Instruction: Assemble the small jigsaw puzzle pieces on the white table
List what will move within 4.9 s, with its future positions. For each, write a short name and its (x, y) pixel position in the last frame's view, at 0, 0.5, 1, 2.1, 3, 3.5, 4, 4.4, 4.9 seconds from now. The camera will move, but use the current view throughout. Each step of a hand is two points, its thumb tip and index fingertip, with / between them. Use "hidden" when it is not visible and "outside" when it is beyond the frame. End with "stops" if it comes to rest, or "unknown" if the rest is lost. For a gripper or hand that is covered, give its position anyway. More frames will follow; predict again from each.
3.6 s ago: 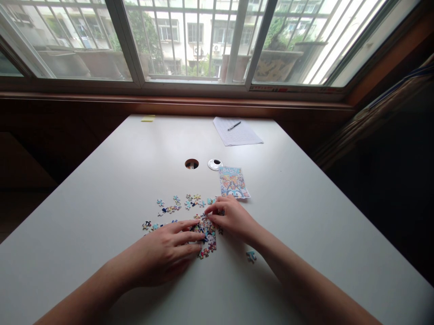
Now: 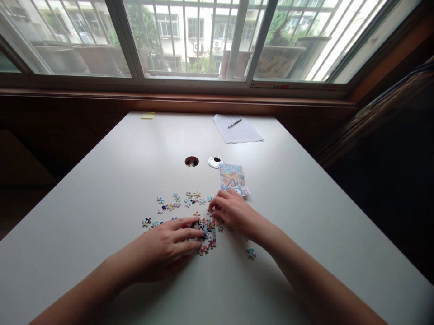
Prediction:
small multicolored jigsaw piece: (210, 212) (212, 214) (217, 197) (257, 209) stops
left hand: (189, 255)/(207, 248) (188, 253)/(206, 248) (185, 251)/(201, 250) (129, 198)/(128, 199) (124, 190)/(119, 193) (129, 196)/(131, 193) (129, 204)/(131, 201) stops
right hand: (214, 213)/(211, 212) (216, 215)/(214, 214) (221, 195)/(215, 197) (259, 208)/(258, 206) (258, 209)/(254, 203) stops

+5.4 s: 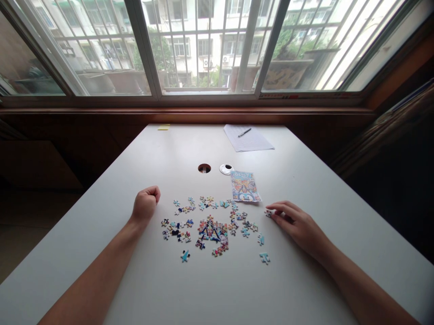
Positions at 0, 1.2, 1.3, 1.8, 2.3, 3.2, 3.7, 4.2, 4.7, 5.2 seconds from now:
left hand: (153, 206)/(155, 203) (181, 215)/(190, 221) (187, 224)/(199, 228) (201, 241)/(215, 234) (201, 242)/(216, 235) (201, 242)/(216, 236) (201, 242)/(217, 235) (202, 240)/(217, 234) (195, 228)/(212, 228) (178, 207)/(181, 218)
right hand: (272, 214)/(267, 211) (243, 243)/(235, 235) (241, 242)/(234, 233) (240, 237)/(239, 239) (238, 237)/(235, 235) (241, 235)/(237, 235) (242, 236)/(238, 236) (242, 236)/(239, 236) (249, 232)/(241, 230) (248, 231)/(241, 230)

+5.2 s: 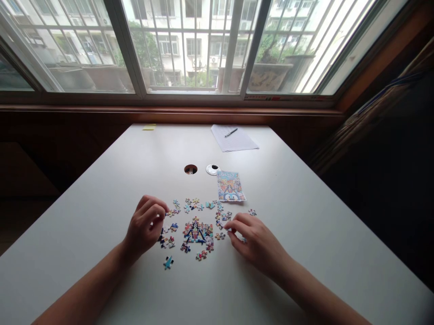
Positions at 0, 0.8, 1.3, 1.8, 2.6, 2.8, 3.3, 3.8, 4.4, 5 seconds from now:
left hand: (160, 211)/(162, 222) (158, 209)/(159, 224) (160, 209)/(161, 222) (161, 209)/(161, 223) (160, 210)/(162, 223) (160, 209)/(160, 223) (160, 210)/(160, 224) (161, 211)/(161, 224) (164, 211)/(163, 226) (170, 218)/(167, 231)
right hand: (232, 231)/(225, 230) (228, 239)/(223, 237) (226, 239)/(222, 238) (226, 239)/(221, 234) (226, 239)/(221, 236) stops

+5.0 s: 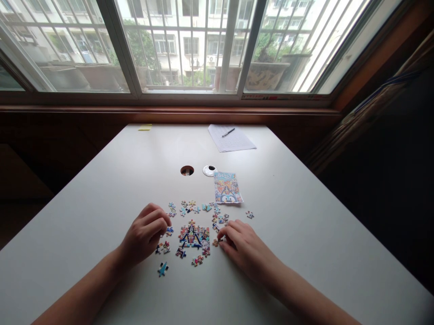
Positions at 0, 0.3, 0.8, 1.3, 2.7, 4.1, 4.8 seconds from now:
small orange patterned jigsaw piece: (216, 243) (216, 243) (216, 243) (216, 243) (215, 238) (203, 225) (199, 225)
left hand: (164, 223)/(161, 237) (164, 224)/(161, 238) (164, 224)/(162, 239) (164, 225)/(162, 239) (177, 243)/(194, 239) (181, 252)/(201, 245) (181, 252)/(198, 246)
right hand: (224, 242)/(219, 242) (223, 241)/(219, 241) (224, 242)/(219, 241) (224, 243)/(219, 242) (223, 240)/(219, 241) (209, 224)/(206, 226) (203, 223)/(198, 224)

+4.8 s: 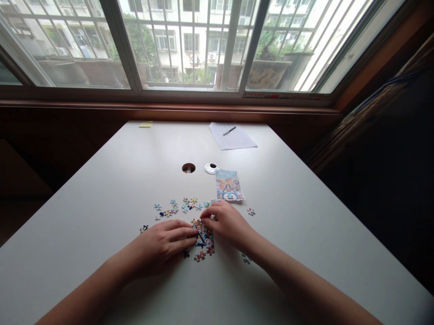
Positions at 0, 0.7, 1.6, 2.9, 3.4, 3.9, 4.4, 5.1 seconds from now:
left hand: (184, 248)/(201, 241) (180, 245)/(200, 240) (182, 246)/(200, 239) (180, 245)/(201, 240) (183, 246)/(199, 240) (181, 237)/(188, 235) (183, 245)/(188, 225) (183, 248)/(189, 225)
right hand: (205, 219)/(200, 221) (205, 220)/(203, 222) (209, 220)/(204, 222) (207, 221)/(204, 224) (208, 219)/(206, 222) (214, 209)/(209, 209) (216, 234)/(213, 226) (213, 254)/(209, 229)

